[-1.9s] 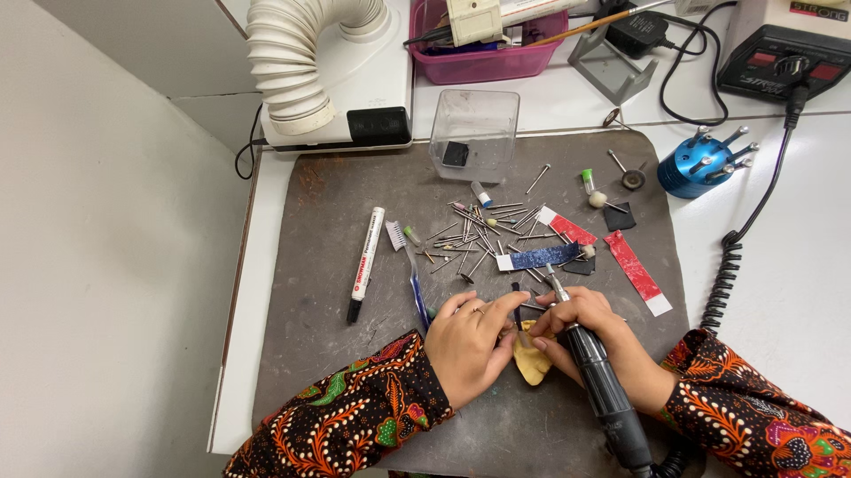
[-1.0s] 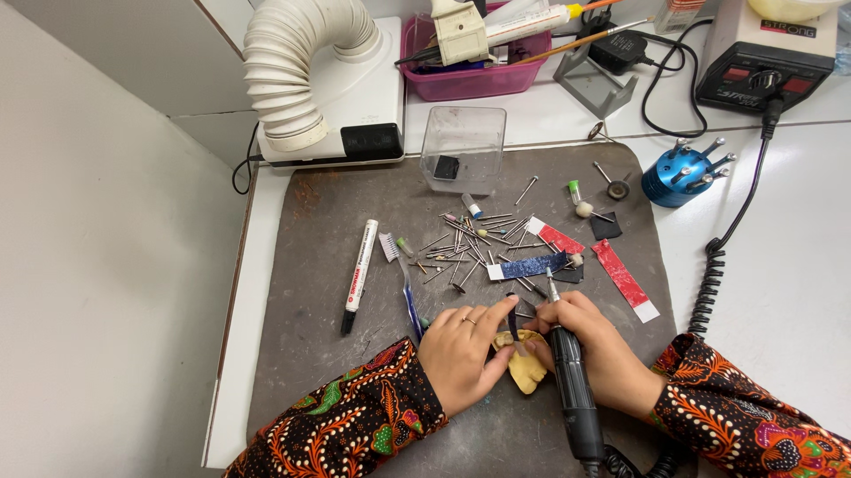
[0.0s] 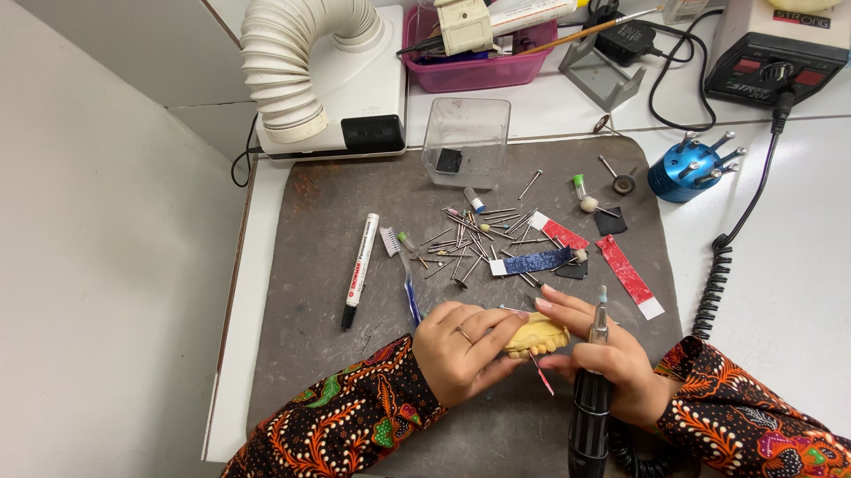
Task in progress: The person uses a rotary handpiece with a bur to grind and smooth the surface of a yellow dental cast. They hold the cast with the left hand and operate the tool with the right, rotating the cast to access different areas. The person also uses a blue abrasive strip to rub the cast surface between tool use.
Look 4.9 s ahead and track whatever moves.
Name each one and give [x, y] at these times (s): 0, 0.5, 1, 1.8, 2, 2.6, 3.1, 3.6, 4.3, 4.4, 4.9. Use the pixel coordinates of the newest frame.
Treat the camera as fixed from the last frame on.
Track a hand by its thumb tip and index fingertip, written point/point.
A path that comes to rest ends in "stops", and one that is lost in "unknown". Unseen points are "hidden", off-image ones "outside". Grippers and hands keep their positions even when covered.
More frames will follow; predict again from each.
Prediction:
black rotary handpiece: [592, 402] [606, 405] [610, 407] [621, 381] [621, 377] [627, 383] [621, 400] [614, 429] [621, 424] [620, 423] [601, 401]
yellow dental cast: [535, 336] [532, 345] [534, 348] [536, 338] [533, 338] [533, 340] [536, 350] [538, 368] [542, 366] [542, 365] [528, 342]
blue strip with white tab: [541, 374] [538, 380] [544, 384] [547, 351] [544, 336] [544, 350] [544, 379] [543, 406] [548, 404] [548, 402] [544, 357]
left hand: [520, 358]/[521, 317] [522, 362]/[516, 315] [524, 362]/[521, 318] [514, 353]/[522, 340] [508, 349]/[518, 327] [519, 359]/[518, 346] [519, 364]/[530, 325] [522, 373]/[535, 341] [526, 388]/[539, 338] [523, 381]/[539, 338] [523, 356]/[525, 316]
right hand: [545, 368]/[575, 351] [550, 373]/[582, 356] [556, 377]/[588, 360] [559, 361]/[587, 341] [553, 349]/[582, 332] [558, 358]/[589, 341] [560, 375]/[592, 354] [555, 387]/[599, 376] [558, 390]/[601, 373] [557, 392]/[599, 372] [560, 364]/[561, 338]

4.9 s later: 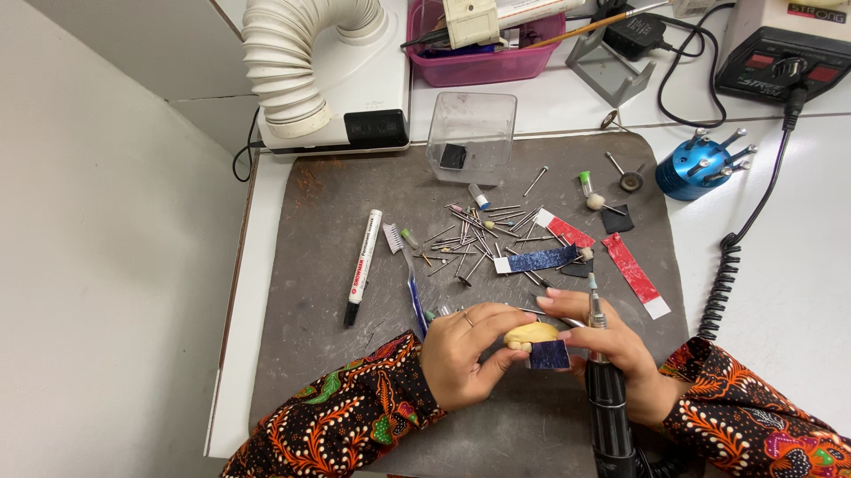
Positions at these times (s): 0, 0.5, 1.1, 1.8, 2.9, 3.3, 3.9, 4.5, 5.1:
black rotary handpiece: [606, 400] [607, 397] [601, 417] [617, 396] [657, 359] [621, 365] [602, 368] [598, 369] [580, 385]
yellow dental cast: [532, 340] [531, 351] [530, 361] [541, 363] [529, 354] [524, 347] [530, 355] [534, 356] [520, 355]
blue strip with white tab: [548, 355] [551, 358] [549, 372] [558, 361] [580, 282] [581, 271] stops
small tooth-colored dental crown: hidden hidden hidden hidden hidden hidden [533, 327] [534, 326] [511, 322]
left hand: [527, 354]/[529, 314] [528, 353]/[531, 325] [532, 362]/[540, 330] [531, 364]/[542, 337] [519, 334]/[535, 315] [513, 322]/[525, 312] [522, 335]/[525, 319] [525, 340]/[522, 325] [502, 321]/[516, 315]
right hand: [564, 362]/[565, 336] [576, 365]/[567, 349] [568, 386]/[565, 373] [580, 363]/[581, 346] [611, 296]/[625, 283] [558, 339]/[569, 310] [547, 337]/[557, 314] [545, 333]/[557, 318] [538, 359]/[545, 335]

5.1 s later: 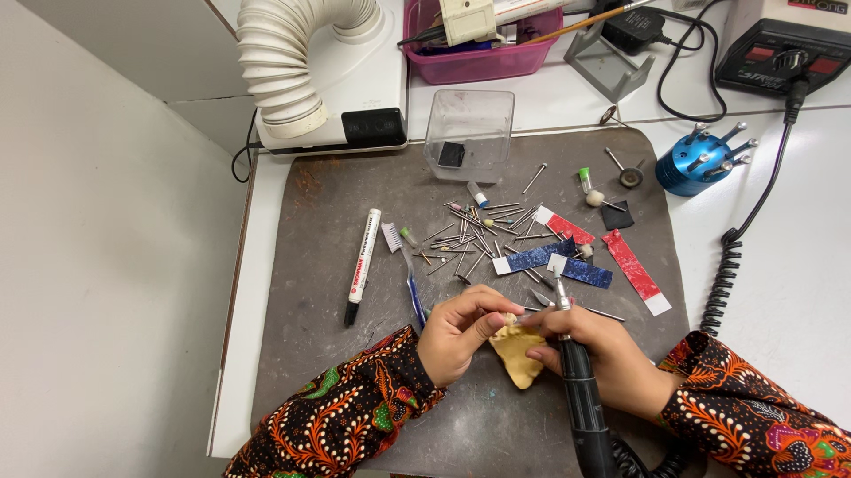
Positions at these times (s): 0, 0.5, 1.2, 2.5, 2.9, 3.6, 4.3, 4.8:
black rotary handpiece: [580, 382] [636, 391] [640, 395] stops
small tooth-colored dental crown: [511, 320] [512, 323] [522, 333] stops
left hand: [501, 319]/[515, 314] [501, 324]/[509, 313] [512, 341]/[520, 327] [516, 346]/[523, 333] stops
right hand: [538, 357]/[545, 333] [573, 379]/[565, 336] [574, 375]/[580, 345] [579, 382]/[582, 353] stops

